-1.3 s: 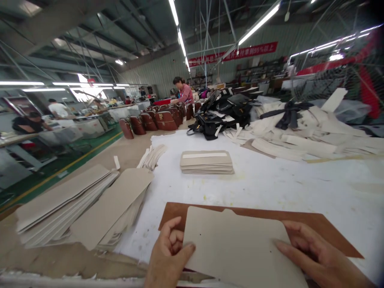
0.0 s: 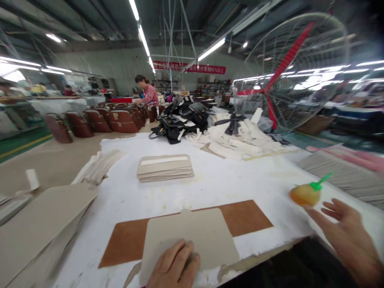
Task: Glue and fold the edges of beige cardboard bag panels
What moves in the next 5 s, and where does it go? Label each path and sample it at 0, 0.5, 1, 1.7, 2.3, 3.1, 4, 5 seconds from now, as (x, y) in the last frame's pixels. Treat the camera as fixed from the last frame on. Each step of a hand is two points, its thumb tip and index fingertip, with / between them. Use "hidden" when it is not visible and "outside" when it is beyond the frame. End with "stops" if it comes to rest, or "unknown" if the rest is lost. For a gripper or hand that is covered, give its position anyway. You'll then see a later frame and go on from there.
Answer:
glue bottle with green nozzle: (305, 195) (296, 204) (282, 218) (258, 235) (243, 233) (234, 227) (231, 228) (229, 229)

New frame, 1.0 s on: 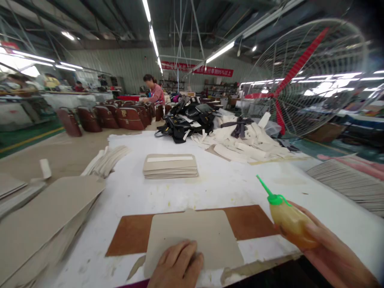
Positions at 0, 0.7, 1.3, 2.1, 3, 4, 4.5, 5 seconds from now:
glue bottle with green nozzle: (292, 223) (267, 238) (254, 234) (244, 228) (241, 228) (239, 229) (217, 232) (195, 235)
right hand: (299, 215)/(283, 206) (270, 242)/(271, 223) (260, 236)/(266, 222) (249, 226)/(258, 222) (247, 228)/(256, 222) (245, 229)/(252, 221) unknown

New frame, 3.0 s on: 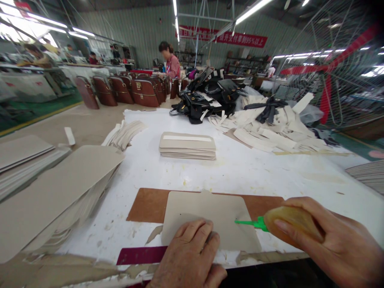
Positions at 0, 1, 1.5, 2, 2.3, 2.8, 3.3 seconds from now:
glue bottle with green nozzle: (292, 223) (292, 225) (259, 222) (229, 221) (210, 217) (187, 218) (197, 215)
left hand: (223, 267)/(218, 238) (222, 268)/(218, 239) (223, 268)/(218, 239) (183, 245)/(188, 239) (176, 240)/(181, 235) (177, 240)/(181, 238) (177, 239)/(181, 240)

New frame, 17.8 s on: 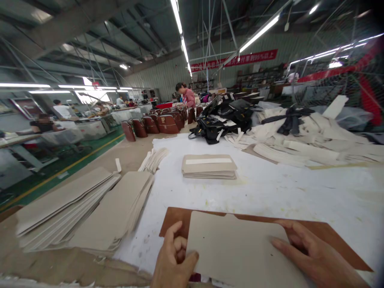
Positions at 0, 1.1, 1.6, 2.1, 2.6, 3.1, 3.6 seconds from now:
beige cardboard panel: (239, 250) (235, 239) stops
glue bottle with green nozzle: hidden outside outside outside (346, 255) (361, 273) hidden
left hand: (195, 246)/(182, 222) (226, 269)/(233, 262) unknown
right hand: (271, 236)/(268, 229) outside outside outside (364, 239)/(335, 231) (337, 268)/(345, 251) unknown

